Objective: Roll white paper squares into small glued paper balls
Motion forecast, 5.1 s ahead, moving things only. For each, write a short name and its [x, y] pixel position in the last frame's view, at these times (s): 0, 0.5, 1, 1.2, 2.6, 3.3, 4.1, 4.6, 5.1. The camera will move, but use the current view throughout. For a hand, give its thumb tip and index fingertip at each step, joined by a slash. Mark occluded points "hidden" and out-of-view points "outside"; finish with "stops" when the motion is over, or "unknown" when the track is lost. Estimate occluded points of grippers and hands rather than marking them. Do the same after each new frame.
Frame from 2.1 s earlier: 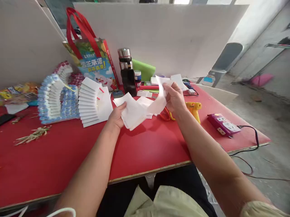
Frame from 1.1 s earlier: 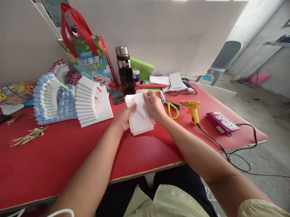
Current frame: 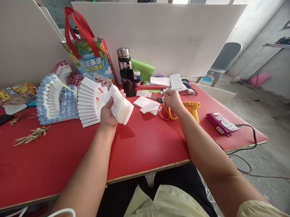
stack of white paper squares: [121, 105] [115, 106] [124, 106] [124, 106] [139, 122] [140, 124] [128, 111] [132, 114] [136, 117]
single white paper square: [150, 107] [150, 109] [146, 111] [146, 110] [138, 120] [141, 121] hidden hidden hidden
left hand: [112, 97]/[115, 89] [110, 96]/[110, 87] [118, 96]/[124, 92] [118, 96]/[123, 92] [141, 110]/[141, 112] [141, 104]/[147, 113] [125, 99]/[131, 100] unknown
right hand: [162, 93]/[162, 98] [159, 109]/[149, 100] [152, 112]/[148, 107] [153, 113]/[149, 108] [149, 107]/[151, 108] [146, 105]/[149, 107] [152, 96]/[152, 101] [159, 91]/[161, 95] [165, 81]/[163, 93]

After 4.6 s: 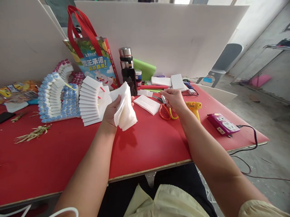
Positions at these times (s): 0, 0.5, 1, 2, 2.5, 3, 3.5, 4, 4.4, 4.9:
stack of white paper squares: [133, 113] [138, 116] [139, 122] stops
right hand: [161, 90]/[162, 95] [168, 81]/[165, 92] [158, 85]/[153, 96] [157, 85]/[147, 99] [164, 80]/[147, 98] [167, 79]/[151, 95] [139, 106]/[140, 106] [143, 103]/[143, 108] [144, 103]/[143, 106] [144, 101]/[149, 108]

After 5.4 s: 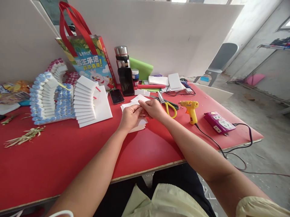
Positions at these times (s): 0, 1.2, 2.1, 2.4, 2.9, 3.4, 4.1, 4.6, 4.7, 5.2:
left hand: [145, 107]/[146, 111] [137, 104]/[142, 102] [138, 104]/[140, 103] [137, 102]/[140, 103] [139, 104]/[141, 105] [144, 105]/[144, 108] [144, 106]/[145, 110] [143, 105]/[144, 109] [142, 105]/[143, 109] [142, 105]/[143, 112]
right hand: [138, 101]/[145, 113] [143, 100]/[144, 103] [144, 98]/[150, 105] [143, 99]/[149, 107] [143, 101]/[146, 104] [142, 100]/[147, 106] [143, 102]/[146, 105] [144, 101]/[147, 105] [146, 98]/[149, 103] [215, 158]/[207, 160]

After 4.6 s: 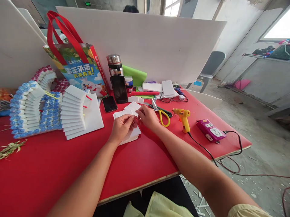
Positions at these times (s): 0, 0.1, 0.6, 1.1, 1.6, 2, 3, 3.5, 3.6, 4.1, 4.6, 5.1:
stack of white paper squares: [130, 131] [130, 131] [130, 131] [130, 131] [130, 131] [130, 131] [130, 131] [130, 131] [130, 131] [128, 128] [128, 127] [127, 125]
yellow glue gun: [184, 116] [184, 116] [184, 116] [184, 116] [183, 112] [183, 117] [180, 112] stops
left hand: [135, 116]/[137, 119] [135, 116]/[136, 119] [135, 116]/[136, 122] [135, 116]/[136, 122] [136, 117]/[137, 122] [136, 117]/[138, 122] [123, 112]/[125, 113] [118, 112]/[116, 121] [119, 114]/[117, 118] [122, 116]/[121, 115] [118, 118]/[116, 117] [124, 117]/[117, 112]
right hand: [137, 111]/[140, 114] [138, 108]/[142, 113] [207, 173]/[200, 175] [185, 129]/[198, 135] [178, 119]/[179, 118] [178, 125]/[176, 122] unknown

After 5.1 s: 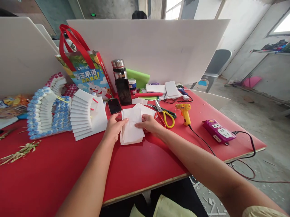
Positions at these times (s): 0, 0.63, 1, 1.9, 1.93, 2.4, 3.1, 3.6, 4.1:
stack of white paper squares: [132, 126] [136, 120] [134, 120] [137, 110] [137, 110] [140, 110] stops
blue glue gun: [183, 92] [183, 92] [183, 92] [183, 92] [183, 92] [183, 92] [179, 87] [194, 81] hidden
left hand: [129, 118]/[122, 114] [128, 112]/[132, 114] [135, 117]/[133, 113] [122, 113]/[123, 112] [123, 113]/[123, 112] [134, 116]/[134, 125] [136, 116]/[133, 126] [136, 115]/[134, 125] [137, 117]/[135, 127]
right hand: [135, 126]/[138, 121] [139, 118]/[140, 115] [135, 119]/[142, 106] [141, 122]/[138, 114] [140, 122]/[139, 114] [140, 123]/[139, 114] [181, 91]/[183, 92] [193, 85]/[193, 87] unknown

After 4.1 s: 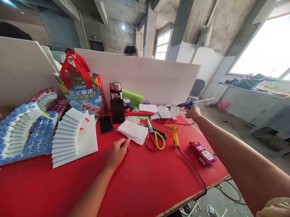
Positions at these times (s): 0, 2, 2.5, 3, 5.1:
white foam rectangle: [174, 112] [179, 108] [163, 111] hidden [163, 107]
left hand: [131, 139]/[128, 149] [136, 139]/[136, 140] [134, 138]/[134, 138] [135, 137]/[135, 138] [137, 139]/[137, 141]

